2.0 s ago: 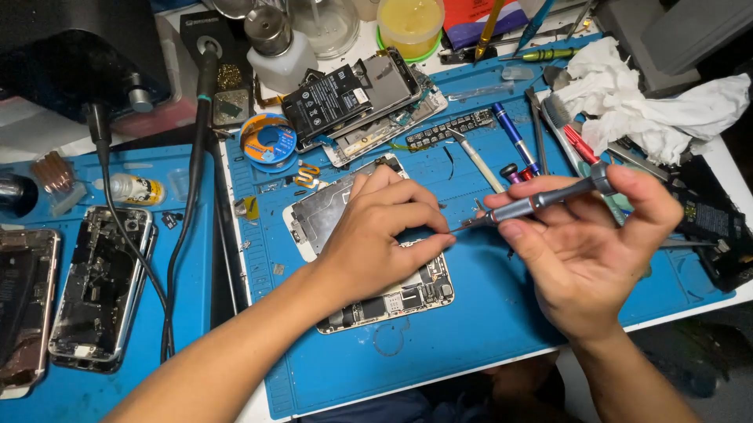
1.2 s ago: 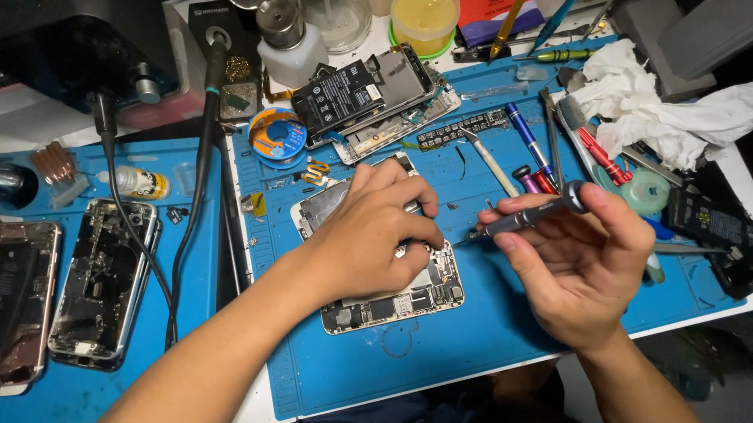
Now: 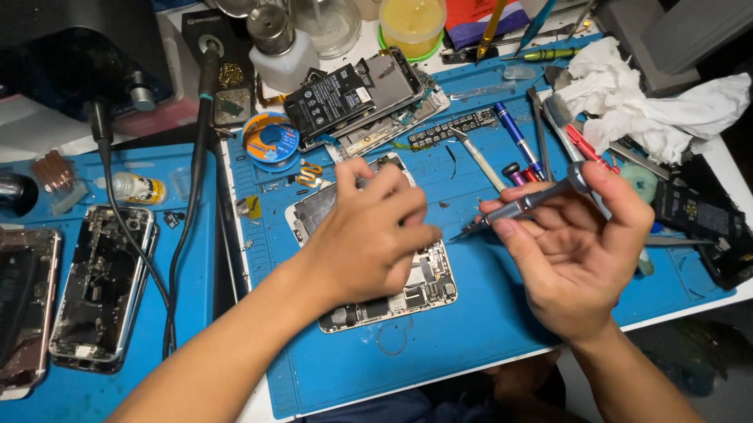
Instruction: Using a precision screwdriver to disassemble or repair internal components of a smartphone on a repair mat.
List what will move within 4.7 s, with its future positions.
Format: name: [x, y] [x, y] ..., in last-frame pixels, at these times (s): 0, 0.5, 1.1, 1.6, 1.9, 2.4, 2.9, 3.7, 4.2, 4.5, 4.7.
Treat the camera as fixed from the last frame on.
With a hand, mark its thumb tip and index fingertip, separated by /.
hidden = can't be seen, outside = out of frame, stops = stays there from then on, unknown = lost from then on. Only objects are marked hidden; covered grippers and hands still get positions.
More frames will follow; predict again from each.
gray precision screwdriver: [525, 204] [497, 214] [504, 213] [502, 214] [489, 219] [460, 220] [477, 216] [481, 214] [508, 206] [521, 184] [514, 183]
left hand: [392, 240]/[424, 241] [397, 214]/[416, 221] [412, 236]/[427, 244] [416, 242]/[433, 247] [416, 243]/[433, 249] [414, 243]/[432, 251] [410, 245]/[441, 248] [412, 246]/[441, 246] [445, 249]/[445, 242] [436, 219]/[433, 217] [434, 221]/[441, 208]
right hand: [504, 227]/[585, 173] [475, 244]/[541, 196] [486, 238]/[552, 189] [483, 238]/[549, 189] [474, 247]/[528, 202] [438, 262]/[482, 207] [461, 255]/[504, 194] [479, 249]/[516, 196] [492, 237]/[561, 183] [507, 209]/[572, 163] [501, 206]/[563, 160]

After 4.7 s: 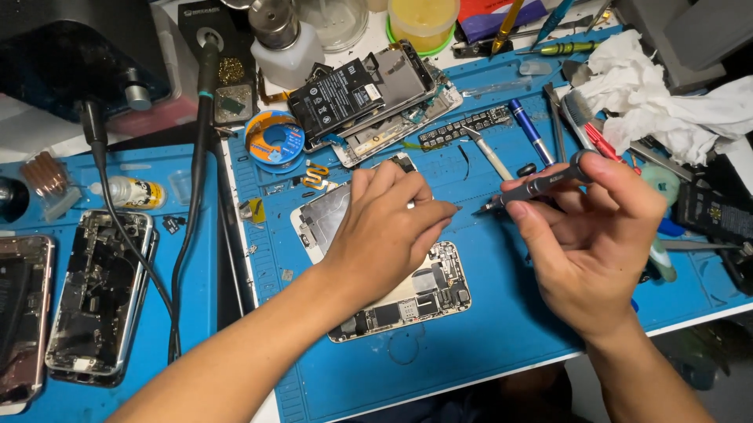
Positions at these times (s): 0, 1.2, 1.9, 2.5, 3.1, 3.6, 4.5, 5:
gray precision screwdriver: [535, 188] [564, 201] [562, 206] [560, 209] [556, 215] [524, 217] stops
left hand: [446, 226]/[454, 212] [467, 247]/[461, 237] [469, 255]/[457, 243] [471, 256]/[455, 244] [468, 256]/[452, 242] [429, 247]/[457, 252] [448, 253]/[458, 255] [460, 257]/[457, 258]
right hand: [519, 212]/[591, 166] [546, 223]/[657, 169] [542, 231]/[652, 179] [537, 232]/[646, 180] [521, 242]/[638, 201] [503, 249]/[577, 190] [504, 249]/[577, 186] [508, 252]/[590, 190]

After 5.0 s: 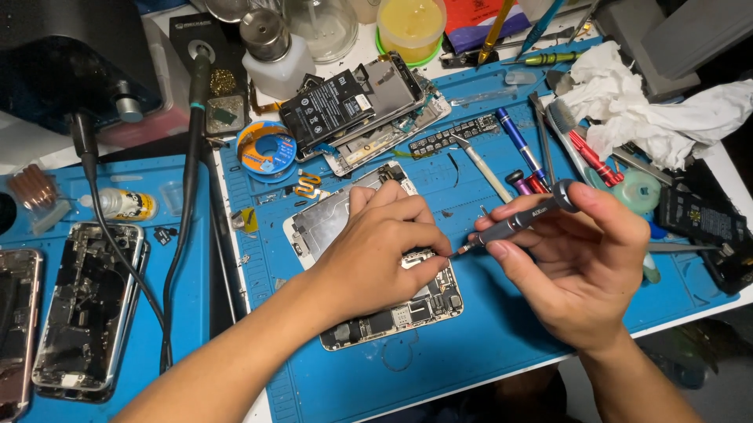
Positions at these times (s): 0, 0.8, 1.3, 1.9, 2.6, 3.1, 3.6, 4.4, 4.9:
gray precision screwdriver: [516, 222] [523, 229] [518, 235] [529, 232] [525, 235] [530, 235] [533, 235] [545, 238] [540, 237]
right hand: [498, 256]/[574, 195] [496, 256]/[589, 212] [489, 267]/[578, 225] [503, 257]/[600, 214] [495, 261]/[587, 220] [501, 258]/[601, 222] [505, 258]/[604, 219] [514, 259]/[624, 227] [511, 260]/[618, 228]

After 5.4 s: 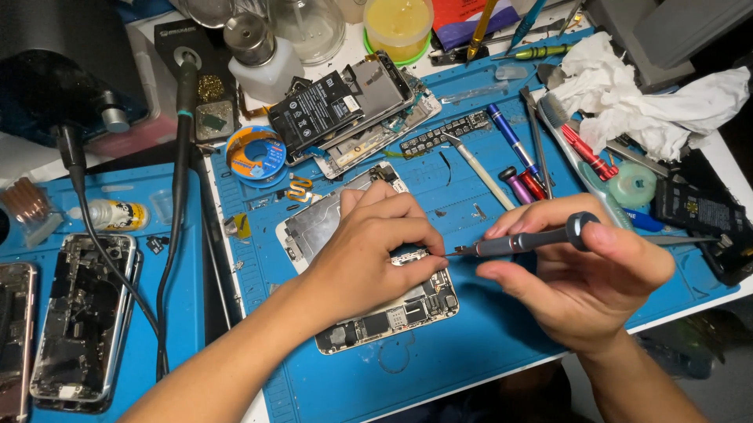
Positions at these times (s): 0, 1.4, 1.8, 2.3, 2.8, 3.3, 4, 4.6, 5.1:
gray precision screwdriver: [522, 242] [471, 243] [467, 242] [470, 246] [456, 251] [554, 205] [483, 204] [500, 195] [488, 259]
left hand: [449, 267]/[440, 262] [411, 250]/[435, 261] [415, 249]/[436, 264] [417, 252]/[435, 265] [410, 256]/[423, 272] [412, 234]/[434, 218] [408, 210]/[405, 212] [399, 206]/[400, 182] [451, 271]/[455, 269]
right hand: [483, 273]/[594, 232] [459, 279]/[499, 237] [466, 270]/[489, 239] [463, 268]/[489, 247] [449, 263]/[463, 255] [537, 221]/[675, 150] [492, 215]/[478, 208] [507, 213]/[504, 222] [480, 254]/[470, 261]

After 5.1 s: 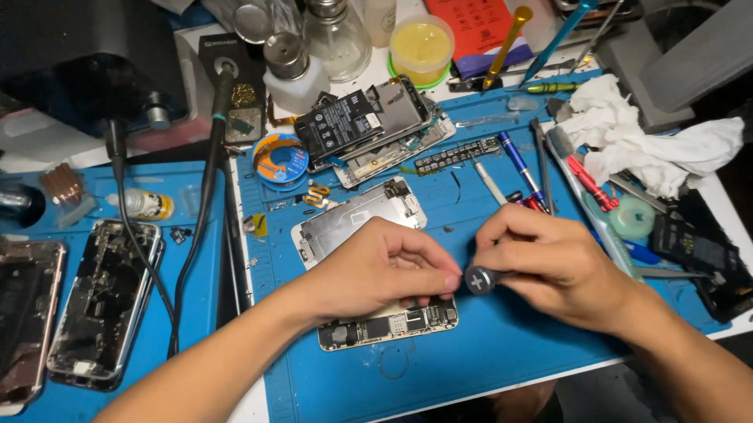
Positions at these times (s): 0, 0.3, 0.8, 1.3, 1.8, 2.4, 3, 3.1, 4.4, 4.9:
gray precision screwdriver: [493, 275] [516, 258] [497, 254] [482, 248] [478, 250] [458, 276] [459, 274] [462, 272] [486, 275] [495, 270]
left hand: [457, 283]/[460, 283] [446, 268]/[445, 265] [448, 271]/[448, 270] [441, 260]/[443, 266] [437, 258]/[440, 261] [398, 233]/[400, 224] [401, 238]/[401, 227] [403, 240]/[404, 233] [431, 271]/[428, 259] [432, 272]/[411, 281]
right hand: [485, 269]/[476, 276] [469, 266]/[463, 247] [467, 255]/[461, 257] [459, 253]/[454, 240] [445, 265]/[444, 244] [438, 294]/[433, 273] [440, 295]/[435, 264] [445, 290]/[438, 261] [464, 288]/[466, 270] [472, 282]/[471, 269]

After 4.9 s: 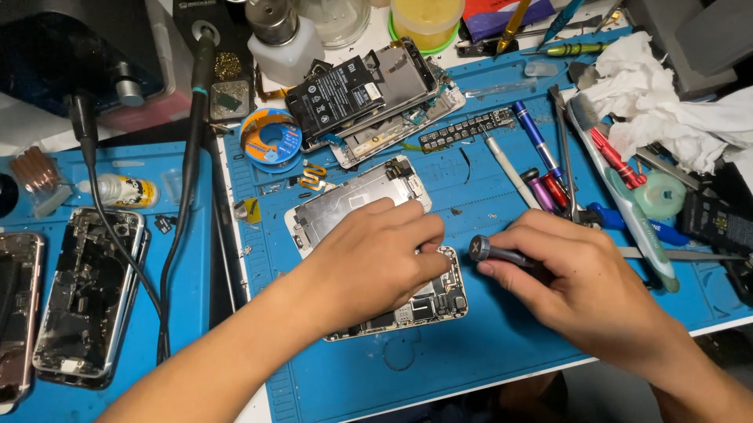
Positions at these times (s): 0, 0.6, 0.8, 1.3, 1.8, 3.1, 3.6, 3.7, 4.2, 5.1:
gray precision screwdriver: [511, 256] [501, 254] [506, 247] [502, 245] [469, 248] [472, 247] [473, 247] [472, 247] [473, 248] [610, 178]
left hand: [441, 258]/[418, 268] [449, 255]/[443, 256] [452, 261]/[450, 264] [452, 258]/[450, 245] [422, 264]/[441, 222] [427, 273]/[445, 231] [432, 259]/[445, 232] [431, 259]/[445, 234] [427, 260]/[443, 234] [416, 237]/[436, 220]
right hand: [485, 270]/[484, 255] [468, 265]/[469, 258] [470, 256]/[468, 253] [467, 259]/[474, 257] [450, 258]/[467, 269] [452, 258]/[455, 260] [449, 268]/[448, 255] [448, 269]/[449, 256] [448, 269]/[447, 257] [615, 208]/[600, 157]

